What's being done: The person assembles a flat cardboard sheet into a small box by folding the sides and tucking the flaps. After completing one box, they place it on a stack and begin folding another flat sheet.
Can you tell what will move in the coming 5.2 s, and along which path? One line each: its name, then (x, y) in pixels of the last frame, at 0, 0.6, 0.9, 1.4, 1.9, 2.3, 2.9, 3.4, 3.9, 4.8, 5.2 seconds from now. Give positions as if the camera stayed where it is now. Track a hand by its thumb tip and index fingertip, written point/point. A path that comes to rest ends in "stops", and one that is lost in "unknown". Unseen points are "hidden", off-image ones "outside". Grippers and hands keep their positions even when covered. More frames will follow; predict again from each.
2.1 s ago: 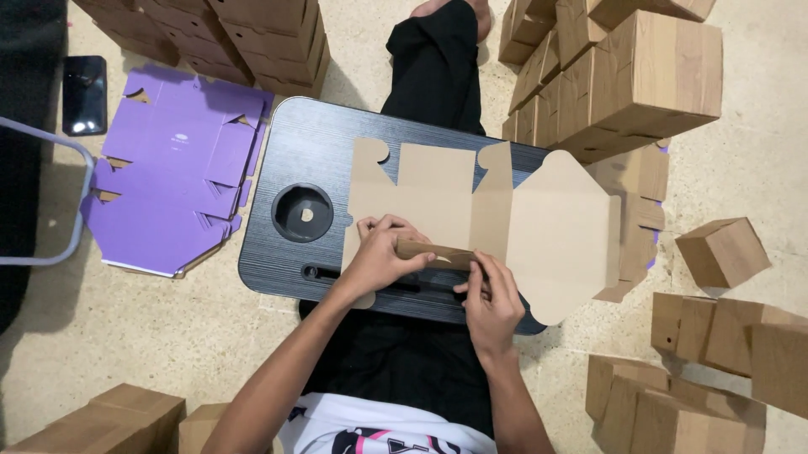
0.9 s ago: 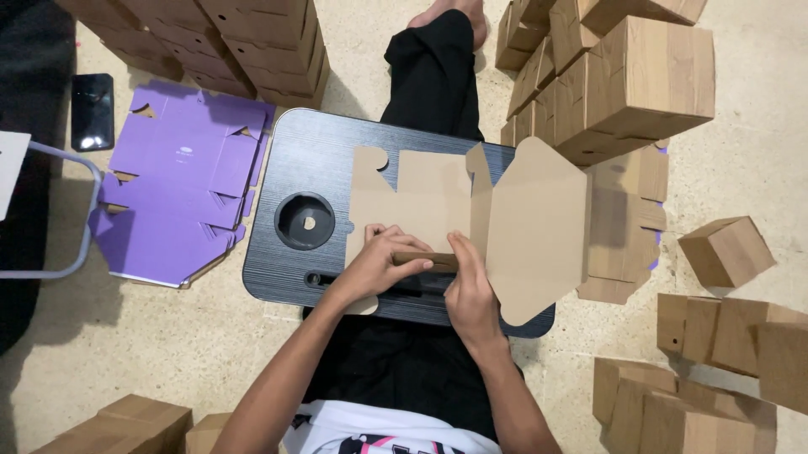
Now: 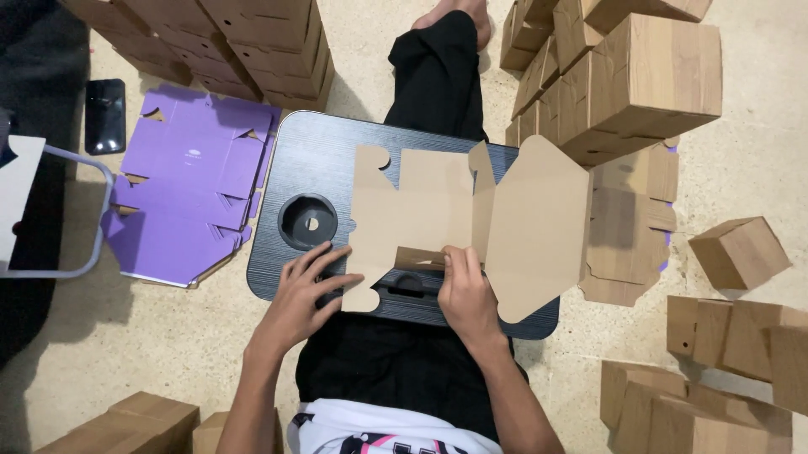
wood-grain cardboard box: (462, 224) (459, 220) (459, 220) (459, 216) (436, 220) (441, 219) (431, 231) (426, 217) (422, 210) stops
left hand: (342, 302)/(357, 282) (405, 260)/(406, 258) (416, 260)/(424, 257) (424, 270)/(428, 259) (424, 269)/(428, 260) (441, 272)/(444, 265) (401, 295)/(432, 275) (433, 268)/(432, 263) (425, 259)/(425, 261) (429, 254)/(427, 254) (437, 257)/(429, 252)
right hand: (451, 260)/(441, 257) (447, 261)/(438, 257) (447, 261)/(436, 258) (438, 258)/(435, 267) (483, 221)/(466, 216) (411, 332)/(427, 333) (454, 319)/(445, 293) (459, 275)/(449, 262) (492, 280)/(468, 290) (472, 263)/(470, 247) (469, 261)/(452, 243)

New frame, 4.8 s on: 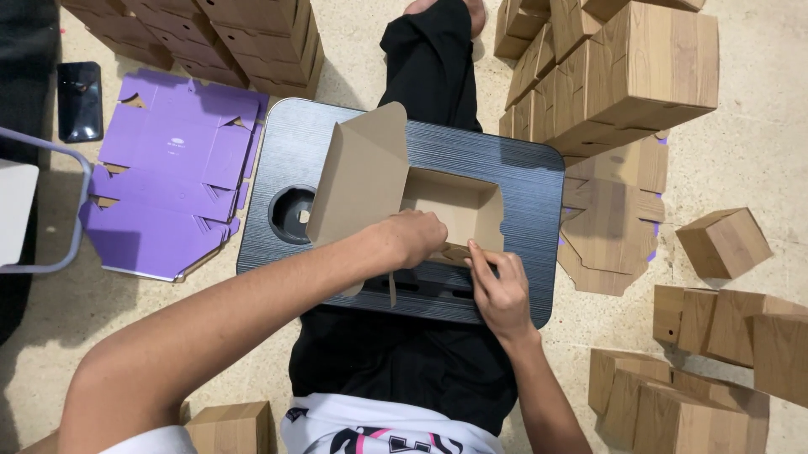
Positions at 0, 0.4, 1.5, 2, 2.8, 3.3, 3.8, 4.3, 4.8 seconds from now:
wood-grain cardboard box: (420, 206) (418, 203) (416, 208) (412, 207) (429, 202) (431, 187) (446, 189) (453, 191) (459, 185)
left hand: (426, 249)/(424, 248) (434, 251)/(425, 246) (407, 270)/(412, 265) (404, 256)/(406, 248) (428, 249)/(433, 233) (382, 198)/(386, 173) (405, 177)/(395, 179) (411, 188)/(395, 158) (385, 164)/(394, 132)
right hand: (470, 258)/(468, 242) (467, 256)/(450, 238) (453, 249)/(454, 263) (450, 248)/(450, 264) (449, 254)/(444, 266) (429, 275)/(419, 257) (488, 216)/(496, 200) (499, 208)/(518, 177) (557, 204)/(548, 161)

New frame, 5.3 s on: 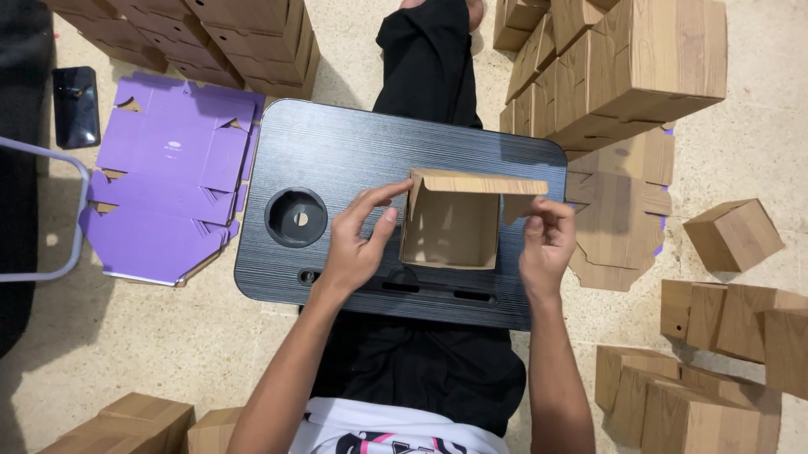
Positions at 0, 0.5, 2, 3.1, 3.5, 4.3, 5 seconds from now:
wood-grain cardboard box: (454, 217) (464, 215) (449, 219) (444, 218) (446, 216) (448, 210) (695, 70)
left hand: (394, 209)/(408, 184) (414, 248)/(417, 209) (409, 255)/(415, 242) (410, 207)/(399, 160) (416, 210)/(402, 162) (418, 218)/(386, 187) (427, 243)/(431, 222)
right hand: (536, 214)/(535, 204) (508, 232)/(526, 200) (500, 253)/(497, 249) (495, 205)/(500, 171) (493, 206)/(494, 168) (507, 241)/(498, 211) (772, 149)/(727, 103)

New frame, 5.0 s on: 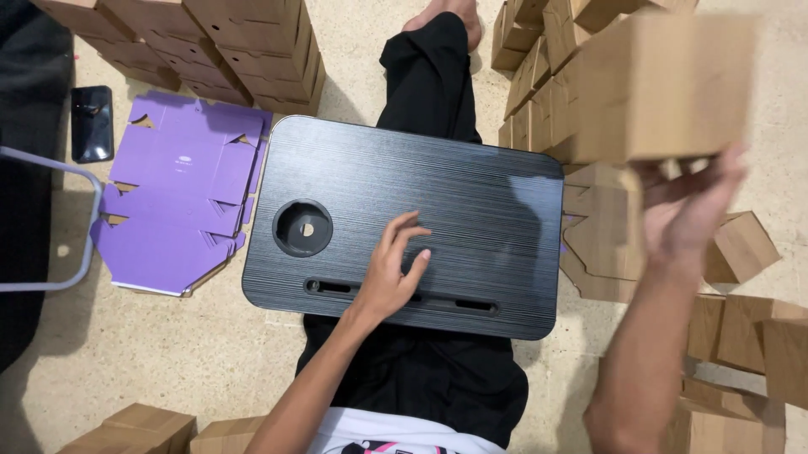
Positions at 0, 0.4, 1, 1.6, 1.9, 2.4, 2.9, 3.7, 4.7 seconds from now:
wood-grain cardboard box: (669, 88) (712, 40) (700, 44) (701, 43) (699, 51) (677, 41) stops
left hand: (427, 251)/(430, 232) (427, 252)/(434, 240) (427, 253)/(434, 244) stops
right hand: (749, 160)/(708, 118) (797, 74)/(777, 64) (786, 70)/(757, 63) (794, 67)/(768, 61) (783, 81)/(748, 78) (760, 131)/(736, 131) (564, 273)/(597, 256) (575, 285)/(588, 259) (566, 234)/(586, 221)

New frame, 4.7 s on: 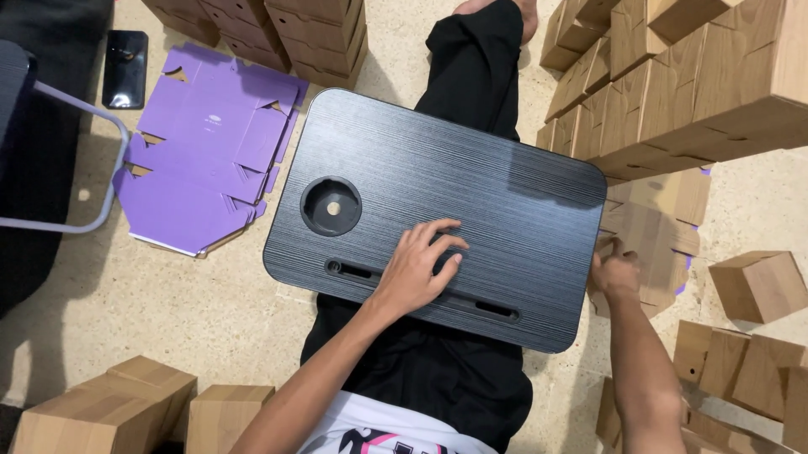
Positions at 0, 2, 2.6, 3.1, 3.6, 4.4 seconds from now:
flat die-cut brown cardboard sheet: (648, 237) hidden hidden (672, 382) (493, 302) (476, 289)
left hand: (458, 257)/(464, 249) (460, 255)/(468, 247) (437, 230)/(454, 231) (400, 224)/(456, 224) (419, 222)/(420, 192) (433, 193)/(403, 150)

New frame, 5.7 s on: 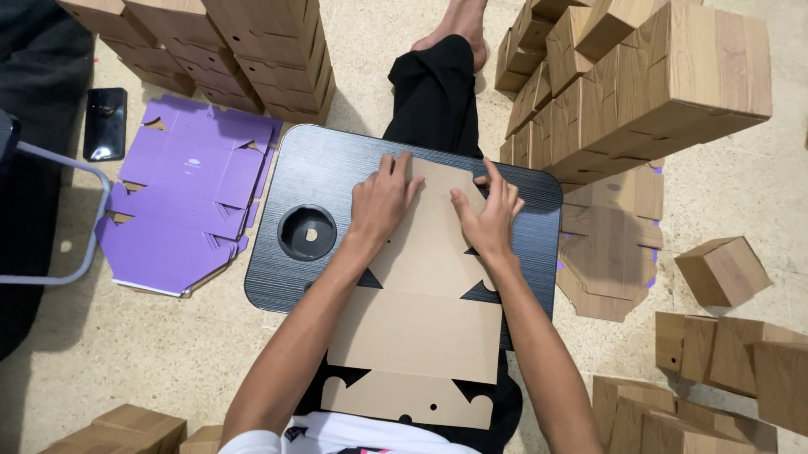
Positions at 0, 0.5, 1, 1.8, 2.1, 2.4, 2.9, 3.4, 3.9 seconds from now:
left hand: (421, 180)/(406, 155) (421, 203)/(425, 174) (429, 210)/(426, 183) (424, 210)/(424, 183) (424, 210)/(424, 186) (424, 213)/(426, 189) (422, 213)/(424, 185) (436, 221)/(443, 190) (447, 232)/(448, 193)
right hand: (453, 193)/(485, 161) (470, 197)/(460, 198) (439, 218)/(455, 188) (457, 206)/(442, 186) (463, 209)/(456, 189) (425, 205)/(426, 184) (458, 210)/(463, 188) (493, 227)/(497, 214) (496, 229)/(503, 228)

